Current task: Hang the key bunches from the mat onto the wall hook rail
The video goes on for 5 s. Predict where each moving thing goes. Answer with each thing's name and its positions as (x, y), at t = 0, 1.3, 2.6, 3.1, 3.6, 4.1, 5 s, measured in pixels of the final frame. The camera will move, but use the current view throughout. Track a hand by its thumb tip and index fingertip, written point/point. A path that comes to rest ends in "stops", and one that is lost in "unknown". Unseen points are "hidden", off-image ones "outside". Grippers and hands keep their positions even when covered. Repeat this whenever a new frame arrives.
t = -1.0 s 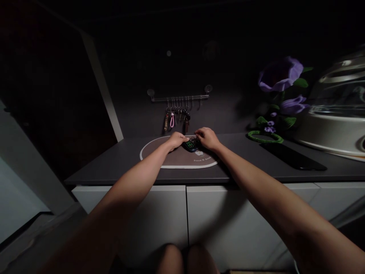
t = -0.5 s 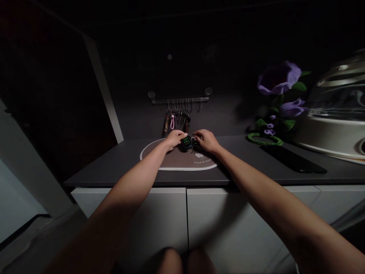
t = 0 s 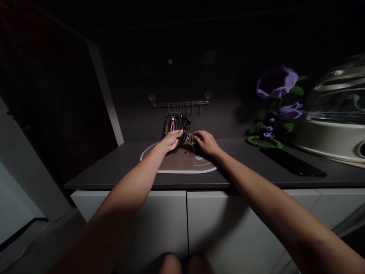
black and green fob key bunch: (188, 139) (190, 143) (190, 136) (193, 125) (196, 119) stops
left hand: (184, 130)/(185, 133) (189, 133)/(188, 132) (186, 126)/(186, 124) (184, 127)/(186, 125) (183, 128)/(185, 128) stops
right hand: (194, 136)/(191, 135) (195, 131)/(195, 134) (189, 123)/(191, 126) (193, 113)/(195, 116) (197, 106)/(198, 110) unknown

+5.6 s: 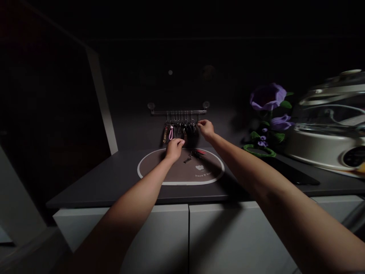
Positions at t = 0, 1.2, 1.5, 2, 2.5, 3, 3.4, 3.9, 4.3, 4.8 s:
small metal key bunch: (188, 158) (188, 158) (188, 158) (188, 158) (190, 157) (190, 156) (187, 147) (188, 129) (188, 127) (189, 126)
left hand: (183, 142)/(186, 142) (186, 150)/(189, 151) (186, 150)/(188, 151) (187, 152)/(189, 146) (190, 153)/(190, 153) (187, 148)/(186, 149) (187, 136)/(188, 137) (188, 119)/(189, 120) stops
right hand: (198, 124)/(197, 123) (195, 151)/(194, 151) (196, 152)/(195, 152) stops

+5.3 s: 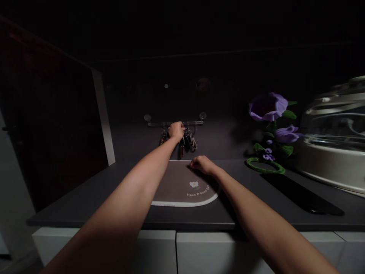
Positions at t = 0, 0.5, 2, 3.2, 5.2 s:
red tag key bunch: (190, 165) (191, 165) (196, 140) (197, 140) hidden
left hand: (185, 128)/(184, 128) (184, 130)/(184, 129) (182, 166)/(183, 168) (182, 165)/(180, 158) (173, 130)/(171, 135)
right hand: (193, 167)/(190, 168) (193, 167)/(190, 167) (196, 135)/(196, 134) (198, 140)/(198, 138) (193, 132)/(189, 133)

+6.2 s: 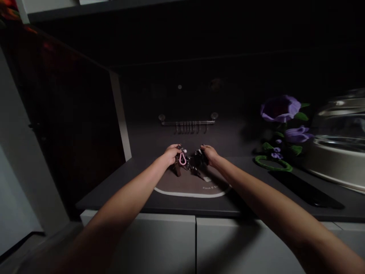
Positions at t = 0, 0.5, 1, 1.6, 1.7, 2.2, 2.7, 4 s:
black and green fob key bunch: (197, 159) (193, 166) stops
brown strap key bunch: (175, 162) (167, 163) hidden hidden hidden hidden hidden (174, 161)
pink loop key bunch: (182, 158) (174, 167) (171, 168) stops
dark brown fob key bunch: (177, 169) (168, 175) stops
left hand: (182, 152)/(182, 145) (169, 165)/(172, 159) (175, 149)/(167, 159) (163, 157)/(162, 178) (165, 157)/(162, 177) (170, 148)/(168, 150) (171, 156)/(172, 157) (175, 156)/(175, 156)
right hand: (200, 147)/(200, 150) (207, 165)/(204, 164) (190, 158)/(194, 171) (209, 156)/(208, 179) (207, 156)/(207, 178) (181, 150)/(182, 153) (178, 162)/(174, 158) (176, 154)/(174, 153)

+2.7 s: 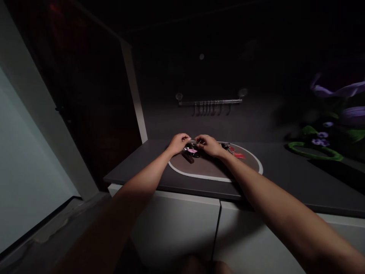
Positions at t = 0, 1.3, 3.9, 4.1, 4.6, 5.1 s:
brown strap key bunch: hidden (194, 144) (191, 126) stops
left hand: (190, 139)/(191, 140) (197, 139)/(196, 139) (181, 131)/(183, 135) (182, 131)/(184, 136) (190, 138)/(191, 139) (190, 153)/(196, 148)
right hand: (198, 145)/(194, 141) (197, 136)/(195, 135) (196, 117)/(195, 118) (198, 121)/(197, 118) (199, 139)/(197, 136) (201, 147)/(197, 145)

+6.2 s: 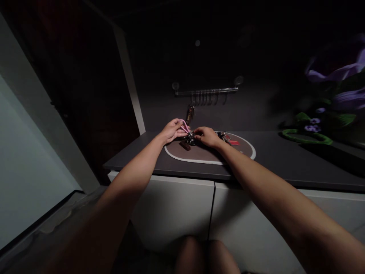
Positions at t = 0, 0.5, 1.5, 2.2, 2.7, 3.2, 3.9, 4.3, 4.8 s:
pink loop key bunch: (186, 129) (184, 122) (197, 129) (191, 109) (189, 107) (192, 110) (192, 113) stops
left hand: (183, 120)/(183, 123) (177, 116)/(178, 118) (193, 132)/(192, 129) (184, 124)/(186, 127) (184, 123)/(185, 126) (183, 123)/(184, 126) (181, 123)/(184, 126) (187, 129)/(189, 130) (187, 134)/(190, 135)
right hand: (195, 137)/(192, 134) (192, 129)/(193, 131) (203, 115)/(203, 118) (199, 97)/(199, 101) (198, 98)/(198, 101) (197, 98)/(195, 102) (198, 106)/(197, 104) (198, 113)/(200, 104) (198, 129)/(197, 125)

